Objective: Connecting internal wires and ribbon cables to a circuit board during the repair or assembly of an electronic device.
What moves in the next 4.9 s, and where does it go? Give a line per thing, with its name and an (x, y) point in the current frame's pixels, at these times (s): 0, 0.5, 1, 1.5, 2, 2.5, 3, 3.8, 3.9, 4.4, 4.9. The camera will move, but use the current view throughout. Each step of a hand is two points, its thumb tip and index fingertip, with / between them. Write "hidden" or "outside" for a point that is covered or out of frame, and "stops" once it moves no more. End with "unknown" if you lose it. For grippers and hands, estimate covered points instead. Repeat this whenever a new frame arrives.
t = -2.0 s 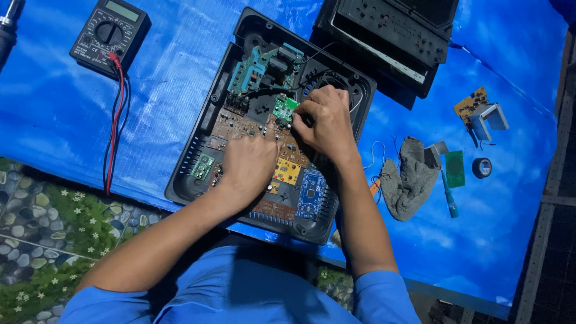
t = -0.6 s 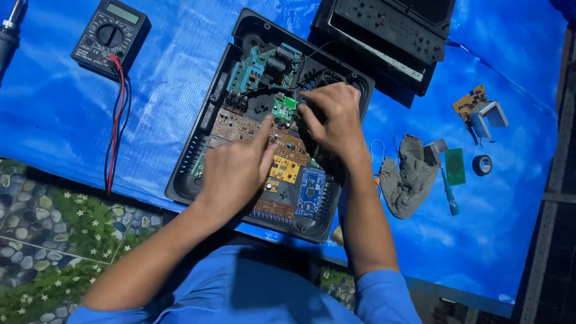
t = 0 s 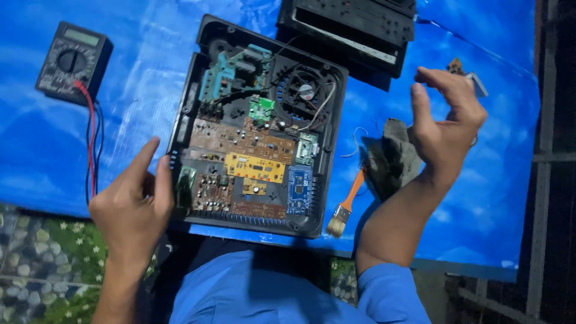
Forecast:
short thin black wire: (366, 183) (366, 183) (369, 173) (359, 168) (372, 155) (396, 162) (322, 202) (290, 227) (289, 216) (305, 194) (288, 199)
left hand: (158, 158)/(150, 141) (150, 161)/(144, 144) (154, 164)/(151, 150) (168, 171)/(167, 154) (252, 180)/(255, 156) (262, 181)/(264, 160) (305, 206)/(315, 222) (285, 214)/(275, 210) (284, 211)/(274, 207) (281, 209)/(269, 206) (263, 192)/(254, 188)
right hand: (416, 88)/(423, 69) (421, 155)/(427, 145) (366, 157)/(367, 151) (377, 158)/(377, 154) (393, 162)/(397, 155) (414, 163)/(418, 158) (334, 202)/(339, 200) (305, 239)/(300, 234) (302, 224)/(297, 217) (328, 193)/(324, 191) (316, 216)/(309, 216)

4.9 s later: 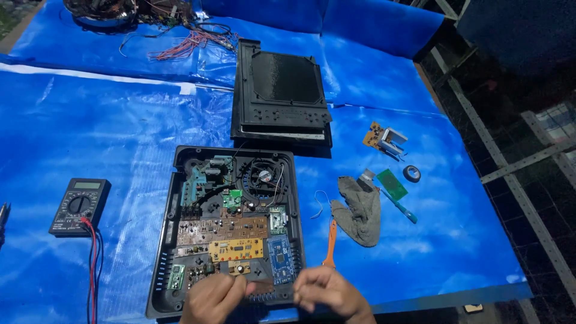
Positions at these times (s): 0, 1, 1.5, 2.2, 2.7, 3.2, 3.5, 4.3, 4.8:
short thin black wire: (275, 286) (264, 283) (267, 306) (286, 293) (318, 237) (280, 271) (277, 271) (280, 280) (275, 280)
left hand: (250, 286)/(242, 284) (266, 291)/(260, 290) (261, 298)/(252, 309) (274, 305)/(262, 310) (248, 280)/(249, 281) (273, 289)/(274, 285) (271, 285)/(268, 264) (274, 296)/(276, 284) (267, 294)/(267, 287)
right hand: (303, 295)/(297, 297) (270, 292)/(269, 284) (277, 313)/(274, 315) (308, 280)/(300, 279) (328, 242)/(327, 236) (288, 269)/(286, 261) (283, 281)/(281, 277) (287, 282)/(285, 265) (285, 276)/(282, 271)

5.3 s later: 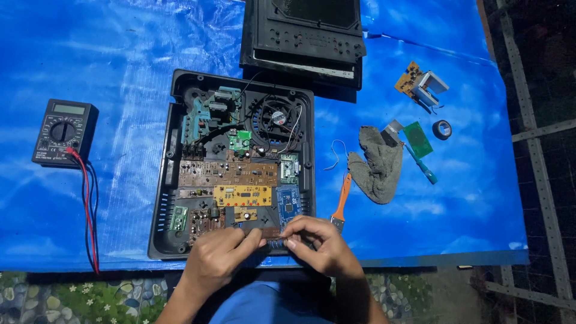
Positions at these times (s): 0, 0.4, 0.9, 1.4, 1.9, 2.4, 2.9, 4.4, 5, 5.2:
short thin black wire: (274, 238) (273, 233) (245, 201) (228, 193) (245, 222) (251, 228) (258, 225) (270, 218) (282, 222) (282, 239)
left hand: (259, 243)/(257, 232) (258, 242)/(256, 233) (232, 232)/(231, 226) (206, 225)/(206, 217) (231, 230)/(230, 222) (236, 232)/(235, 226) (234, 232)/(230, 231) (239, 232)/(236, 230) (255, 246)/(259, 250) (272, 248)/(277, 245)
right hand: (289, 246)/(284, 240) (289, 231)/(283, 225) (264, 209)/(257, 191) (261, 210)/(251, 196) (255, 216)/(250, 197) (266, 229)/(263, 222) (280, 227)/(280, 219) (300, 213)/(300, 208) (306, 205)/(305, 196) (276, 246)/(270, 225)

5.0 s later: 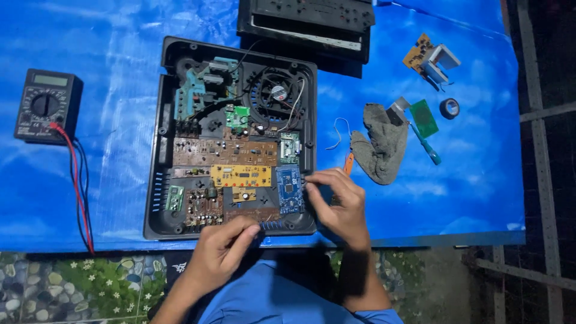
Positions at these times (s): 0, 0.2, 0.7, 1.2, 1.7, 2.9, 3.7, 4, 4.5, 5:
short thin black wire: (284, 207) (284, 225) (284, 231) (290, 215) (301, 204) (283, 186) (284, 183) stops
left hand: (255, 231)/(259, 235) (272, 234)/(278, 231) (270, 243)/(271, 241) (292, 252)/(297, 210) (279, 230)/(278, 228) (258, 201)/(250, 197) (252, 190)/(259, 190) stops
right hand: (309, 189)/(308, 180) (277, 233)/(271, 211) (292, 231)/(298, 224) (294, 223)/(296, 219) (314, 178)/(317, 173) (288, 154)/(291, 153) (288, 148)/(289, 148) stops

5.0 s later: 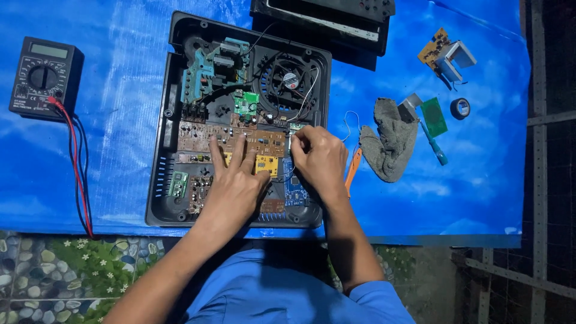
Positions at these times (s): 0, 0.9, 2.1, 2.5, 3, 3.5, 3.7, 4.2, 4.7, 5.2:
short thin black wire: (290, 175) (290, 176) (303, 175) (293, 184) (289, 186) (302, 179) (298, 180) (291, 177) (277, 178) (305, 168)
left hand: (257, 180)/(266, 178) (257, 180)/(266, 180) (272, 184)/(271, 183) (273, 196)/(278, 189) (270, 193)/(278, 187) (287, 205)/(289, 185) (282, 200)/(284, 183) (271, 179)/(273, 159) (269, 179)/(276, 176) (205, 156)/(211, 149)
right hand: (298, 138)/(298, 139) (297, 139)/(296, 141) (308, 146)/(307, 142) (315, 174)/(313, 159) (306, 182)/(299, 181) (311, 168)/(307, 166) (312, 160)/(308, 159) (294, 170)/(291, 171) (288, 181)/(286, 181) (311, 158)/(311, 159)

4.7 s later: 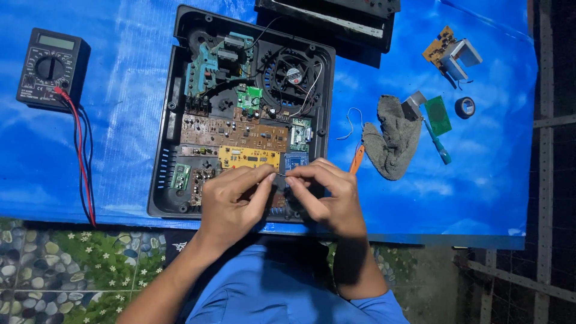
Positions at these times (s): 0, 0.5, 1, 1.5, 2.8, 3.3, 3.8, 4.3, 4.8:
short thin black wire: (280, 175) (308, 165) (296, 166) (296, 166) (294, 168) stops
left hand: (271, 175)/(278, 172) (208, 151)/(215, 144) (266, 163)/(255, 141) (268, 162)/(249, 148) stops
right hand: (290, 177)/(289, 178) (314, 155)/(314, 156) (302, 138)/(302, 141) (300, 140)/(300, 143) (299, 141)/(301, 145) (296, 142)/(294, 139) stops

